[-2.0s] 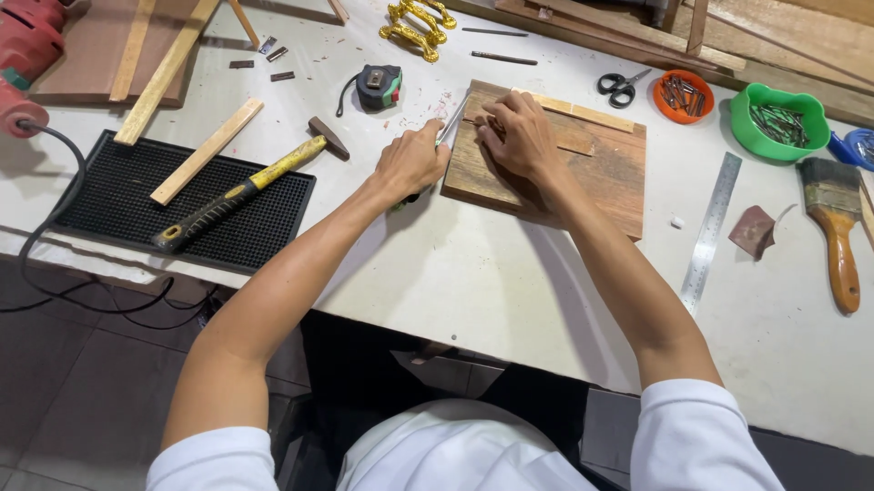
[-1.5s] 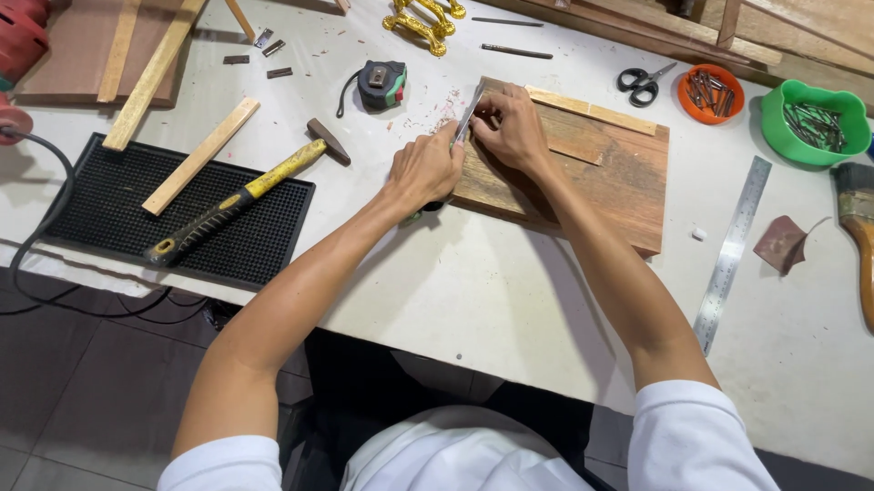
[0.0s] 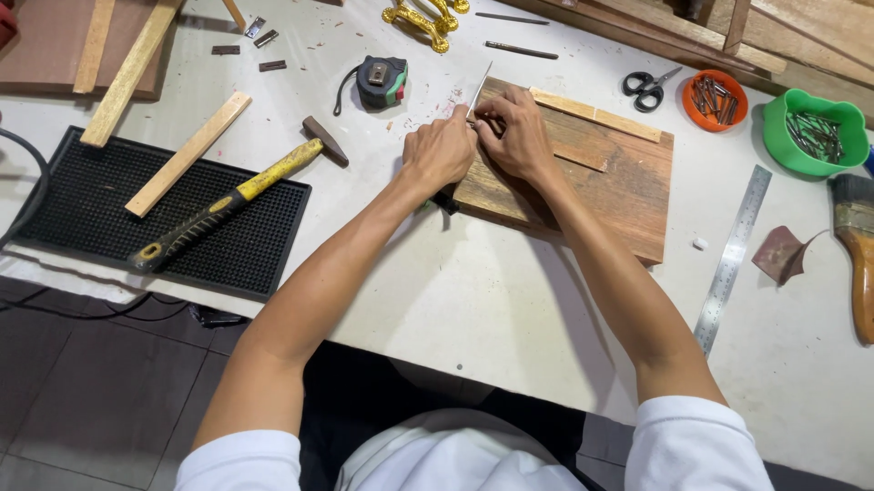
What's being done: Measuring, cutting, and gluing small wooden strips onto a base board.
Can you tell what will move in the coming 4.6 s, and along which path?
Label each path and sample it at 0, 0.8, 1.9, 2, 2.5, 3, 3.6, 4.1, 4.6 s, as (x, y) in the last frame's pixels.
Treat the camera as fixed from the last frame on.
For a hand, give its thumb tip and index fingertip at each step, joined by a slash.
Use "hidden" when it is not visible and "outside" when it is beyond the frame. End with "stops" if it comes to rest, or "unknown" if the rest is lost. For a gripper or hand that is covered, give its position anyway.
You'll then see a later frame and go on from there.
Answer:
knife with black and green handle: (462, 131) (463, 132) (447, 138) (448, 143) (454, 163) (452, 156) (453, 148) (446, 158) (450, 140)
thin brown wooden strip: (544, 145) (548, 136) (517, 143) (483, 132) (489, 137) (485, 141) stops
left hand: (465, 129)/(462, 112) (462, 136)/(457, 101) (454, 138)/(443, 90) (455, 145)/(450, 99) (468, 163)/(463, 120) (464, 151)/(461, 113) (467, 140)/(457, 127) (463, 154)/(457, 111) (466, 132)/(455, 119)
right hand: (479, 124)/(481, 115) (485, 116)/(488, 108) (480, 130)/(485, 128) (479, 131)/(484, 125) (492, 141)/(494, 141) (485, 145)/(487, 142) (477, 144)/(486, 142) (484, 146)/(489, 143) (475, 146)/(488, 146)

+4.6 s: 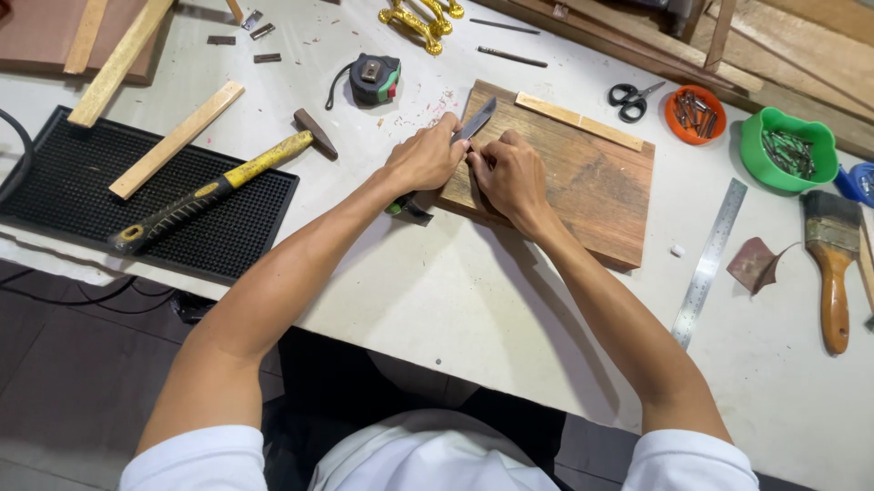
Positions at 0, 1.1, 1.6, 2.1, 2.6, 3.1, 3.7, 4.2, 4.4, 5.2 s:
knife with black and green handle: (448, 150) (448, 159) (442, 164) (455, 152) (408, 150) (381, 153) (387, 148) stops
thin brown wooden strip: (478, 153) (476, 153) (476, 152) (480, 155) (503, 168) (520, 167) (527, 166) (523, 166) (526, 166) (536, 160)
left hand: (464, 142)/(453, 130) (466, 155)/(456, 137) (461, 159)/(462, 126) (469, 146)/(460, 133) (421, 153)/(413, 119) (396, 159)/(389, 142) (456, 152)/(456, 149) (443, 147)/(442, 151) (444, 140)/(439, 131) (454, 140)/(465, 138)

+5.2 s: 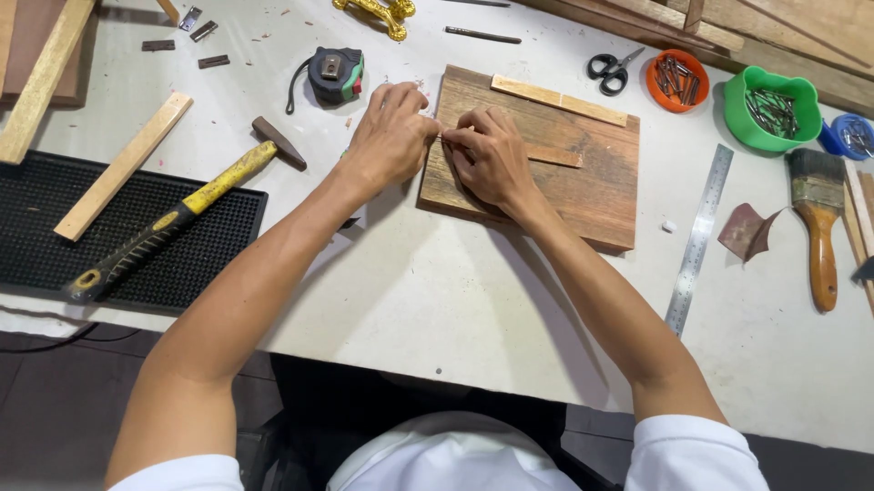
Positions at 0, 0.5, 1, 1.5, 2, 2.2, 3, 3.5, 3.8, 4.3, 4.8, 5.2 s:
thin brown wooden strip: (513, 147) (512, 146) (489, 133) (489, 133) (489, 133) (489, 133) (489, 133) (489, 133) (489, 133) (489, 133) (486, 156) (492, 155)
curled reddish sandpaper piece: (746, 232) (746, 232) (746, 232) (746, 232) (753, 217) (744, 214) (758, 208) (695, 179) (574, 157) (390, 134) (374, 140) (382, 127)
left hand: (424, 134)/(435, 130) (435, 133)/(429, 111) (491, 166)/(469, 158) (645, 228)/(652, 204) (752, 219)/(714, 195) (773, 213)/(716, 195) (788, 197)/(751, 159) (700, 179)/(689, 129) (574, 158)/(564, 104) (396, 124)/(399, 127) (373, 142)/(367, 130) (389, 132)/(374, 119)
right hand: (450, 150)/(449, 138) (447, 140)/(450, 125) (515, 198)/(517, 164) (692, 258)/(711, 220) (735, 264)/(813, 192) (723, 246)/(802, 163) (740, 239)/(848, 157) (669, 227)/(760, 132) (561, 210)/(605, 109) (390, 200)/(380, 85) (423, 156)/(422, 124) (422, 144)/(419, 136)

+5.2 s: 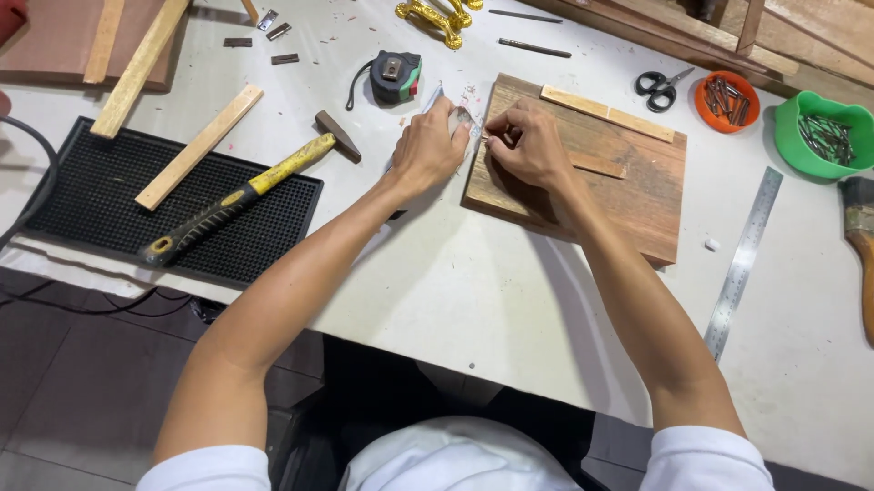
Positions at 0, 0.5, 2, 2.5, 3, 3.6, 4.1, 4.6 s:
curled reddish sandpaper piece: (460, 120) (471, 114) (491, 129) (505, 106) (500, 131) (507, 123) (506, 114) (507, 103)
left hand: (467, 125)/(452, 113) (482, 119)/(464, 110) (495, 134)/(481, 126) (507, 104)/(497, 100) (497, 133)/(488, 123) (501, 118)/(492, 110) (500, 111)/(491, 102) (499, 102)/(494, 93)
right hand: (493, 139)/(490, 132) (490, 137)/(500, 133) (508, 141)/(518, 137) (509, 145)/(516, 142) (514, 145)/(521, 139) (513, 144)/(517, 140) (513, 142)/(518, 137) (512, 135)/(515, 132)

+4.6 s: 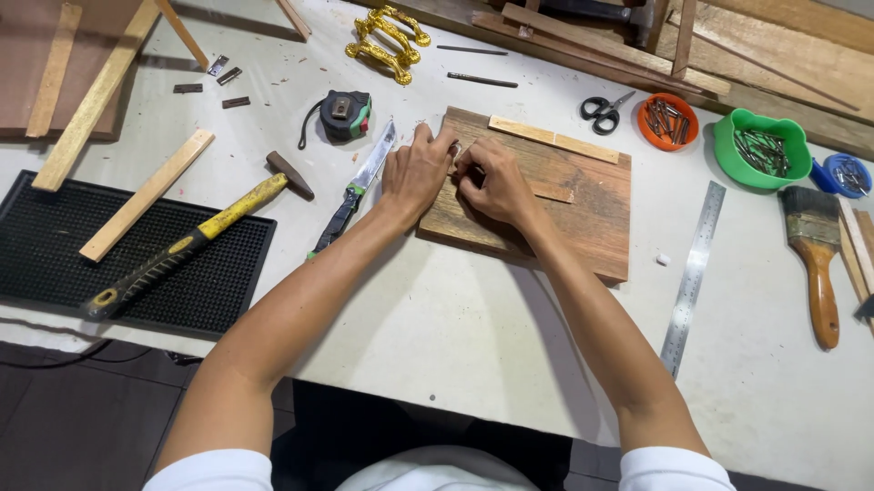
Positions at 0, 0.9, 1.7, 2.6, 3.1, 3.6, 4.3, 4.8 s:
thin brown wooden strip: (516, 181) (527, 201) (527, 201) (527, 201) (527, 201) (527, 201) (522, 210) (533, 205)
curled reddish sandpaper piece: (455, 151) (502, 163) (699, 294) (722, 265) (727, 261) (745, 269) stops
left hand: (449, 148)/(443, 139) (522, 187)/(501, 179) (729, 299)/(733, 284) (737, 267)/(737, 266) (745, 293)/(753, 259) (637, 246)/(637, 235) (489, 220)/(490, 196) (517, 204)/(513, 196)
right hand: (465, 178)/(467, 175) (519, 227)/(534, 171) (709, 336)/(773, 275) (745, 297)/(792, 241) (735, 292)/(768, 259) (668, 268)/(687, 225) (555, 219)/(556, 206) (561, 204)/(561, 188)

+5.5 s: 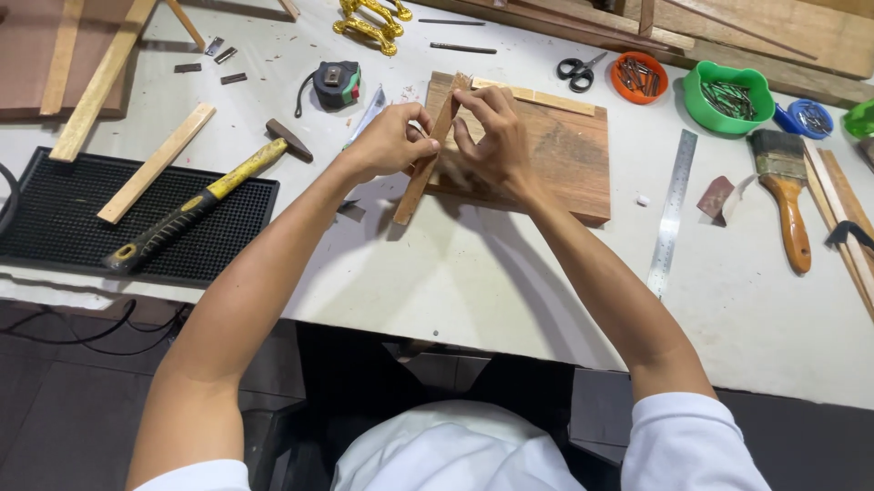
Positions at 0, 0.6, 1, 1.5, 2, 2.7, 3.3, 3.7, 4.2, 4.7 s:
thin brown wooden strip: (432, 150) (442, 146) (458, 126) (469, 130) (505, 145) (487, 142) (479, 141) stops
black and green tape measure: (337, 83) (337, 83) (337, 83) (337, 83) (337, 83) (337, 83) (337, 83) (334, 82) (341, 81) (342, 60)
left hand: (438, 145)/(431, 137) (458, 155)/(440, 133) (445, 156)/(452, 121) (435, 140)/(437, 123) (476, 143)/(473, 140) (454, 146)/(458, 130) (352, 132)/(338, 130) (336, 105)/(324, 52) (342, 92)/(329, 52) (347, 77)/(337, 35)
right hand: (457, 120)/(456, 94) (457, 113)/(461, 90) (481, 105)/(507, 70) (513, 125)/(519, 127) (545, 156)/(547, 143) (530, 159)/(530, 145) (410, 133)/(405, 112) (360, 92)/(356, 68) (357, 75)/(346, 55) (357, 50)/(342, 30)

